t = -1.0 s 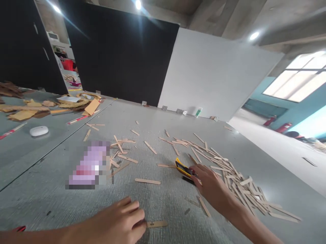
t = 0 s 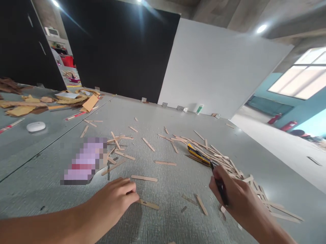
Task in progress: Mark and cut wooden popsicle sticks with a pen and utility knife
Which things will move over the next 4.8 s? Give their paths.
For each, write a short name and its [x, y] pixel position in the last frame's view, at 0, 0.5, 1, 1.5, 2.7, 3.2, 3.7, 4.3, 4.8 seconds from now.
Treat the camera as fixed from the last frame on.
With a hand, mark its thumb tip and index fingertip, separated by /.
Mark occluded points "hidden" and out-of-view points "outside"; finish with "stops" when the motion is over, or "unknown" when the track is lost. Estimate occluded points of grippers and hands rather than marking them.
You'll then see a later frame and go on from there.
black pen: [220, 184] [182, 170] [186, 166] [177, 129] [221, 172] hidden hidden [172, 196] [174, 198]
popsicle stick with ink marks: [147, 203] [146, 189] [146, 189] [146, 189] [146, 189] [146, 189] [151, 194] [147, 181] [150, 191]
wooden popsicle stick: hidden hidden hidden hidden hidden hidden hidden [148, 212] [149, 206]
narrow wooden stick: [166, 163] [167, 166] [175, 152] [169, 155] stops
left hand: [127, 198]/[137, 207] [132, 189]/[137, 194] [134, 179]/[142, 182] [126, 177]/[137, 172] [121, 150]/[128, 147] [134, 172]/[141, 174] [136, 186]/[144, 195] [143, 196]/[151, 192] [142, 190]/[145, 197]
right hand: [213, 180]/[212, 183] [176, 168]/[174, 173] [186, 159]/[186, 166] [171, 139]/[173, 136] [217, 171]/[221, 177] unknown

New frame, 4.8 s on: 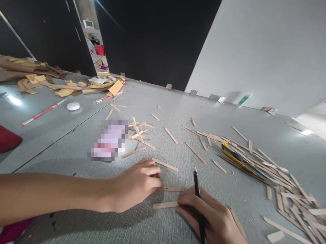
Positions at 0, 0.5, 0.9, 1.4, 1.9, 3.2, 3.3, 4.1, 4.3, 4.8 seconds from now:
black pen: [200, 205] [197, 199] [198, 199] [200, 204] [200, 204] [211, 209] [211, 212] [209, 214] [209, 214] [211, 217]
popsicle stick with ink marks: [171, 189] [171, 193] [168, 195] [172, 199] [171, 199] [168, 198] stops
wooden popsicle stick: [168, 205] [171, 198] [168, 200] [172, 204] [171, 204] [169, 203] [169, 203] stops
left hand: [161, 185]/[163, 194] [167, 203]/[166, 197] [155, 199]/[154, 201] [159, 228]/[168, 206] [152, 223]/[167, 206] [152, 226]/[167, 206] [152, 226]/[167, 206] [150, 221]/[167, 204] stops
right hand: [182, 208]/[179, 209] [178, 199]/[176, 198] [180, 201]/[179, 200] [179, 205]/[178, 204] [179, 205]/[179, 205] [169, 194]/[179, 214] [168, 194]/[180, 217] [169, 193]/[181, 217] [169, 193]/[180, 217] [170, 192]/[184, 219]

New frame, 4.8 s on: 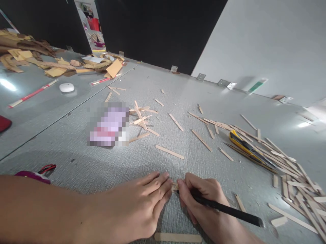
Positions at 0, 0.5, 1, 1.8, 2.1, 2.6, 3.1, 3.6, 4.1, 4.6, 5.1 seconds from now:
black pen: [222, 207] [221, 204] [223, 203] [221, 204] [222, 201] [221, 199] [220, 202] [221, 201] [220, 200] [217, 197] [217, 199]
right hand: [177, 181]/[191, 207] [176, 182]/[192, 206] [178, 179]/[188, 204] [177, 183]/[193, 208] [179, 178]/[190, 204] [178, 178]/[189, 202] [175, 181]/[190, 204] [177, 179]/[189, 205] stops

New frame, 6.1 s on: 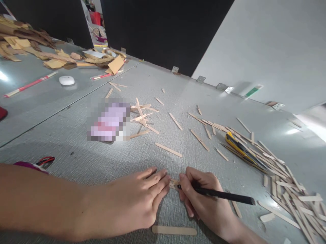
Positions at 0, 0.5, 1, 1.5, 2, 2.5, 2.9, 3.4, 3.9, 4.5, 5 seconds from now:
black pen: [218, 194] [218, 196] [218, 195] [215, 192] [213, 190] [213, 191] [214, 190] [213, 192] [214, 191] [215, 190] [218, 209]
right hand: [175, 174]/[187, 199] [177, 172]/[186, 198] [177, 174]/[188, 201] [173, 172]/[184, 196] [172, 173]/[183, 196] [172, 174]/[186, 198] [174, 171]/[185, 195] [173, 174]/[186, 198] [175, 173]/[187, 197] [176, 173]/[188, 198] [188, 185]/[180, 184]

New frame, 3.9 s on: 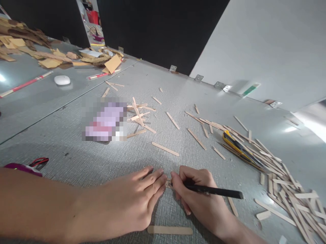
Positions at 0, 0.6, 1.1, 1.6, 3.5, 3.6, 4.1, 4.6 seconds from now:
black pen: [209, 190] [210, 189] [215, 207] [214, 207] [257, 179] stops
yellow and black utility knife: [242, 148] [242, 148] [242, 148] [242, 148] [299, 147] [299, 149] [239, 193] [217, 185]
popsicle stick with ink marks: [169, 182] [169, 181] [172, 182] [173, 180] [180, 179] stops
wooden popsicle stick: [168, 186] [169, 186] [171, 187] [171, 186] [174, 194] [174, 194] [173, 182] [174, 183]
left hand: [151, 202]/[166, 187] [151, 203]/[166, 188] [151, 204]/[167, 188] [156, 200]/[167, 187] [166, 198]/[175, 196] [165, 199]/[176, 197] [163, 197]/[176, 193] [164, 200]/[177, 192]
right hand: [171, 173]/[183, 197] [172, 172]/[183, 197] [183, 184]/[176, 184] [180, 188]/[177, 190] [287, 131]/[265, 140] [292, 133]/[258, 137] [207, 172]/[206, 178] [193, 170]/[185, 163]

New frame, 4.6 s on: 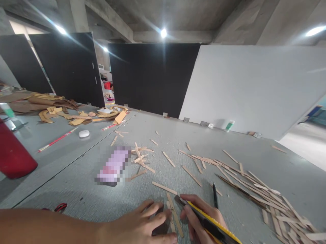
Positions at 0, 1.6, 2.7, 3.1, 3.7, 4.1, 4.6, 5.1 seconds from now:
yellow and black utility knife: [209, 220] hidden [196, 216] [198, 219] [201, 225] [204, 231] stops
wooden popsicle stick: [172, 222] [161, 219] [157, 225] [158, 225] [161, 233] [159, 215] stops
left hand: outside/[176, 234] [162, 237]/[167, 227] [149, 217]/[154, 218] [158, 213]/[150, 217] [157, 215]/[156, 221] [151, 212]/[161, 213] [151, 211]/[162, 214] [153, 210]/[162, 213]

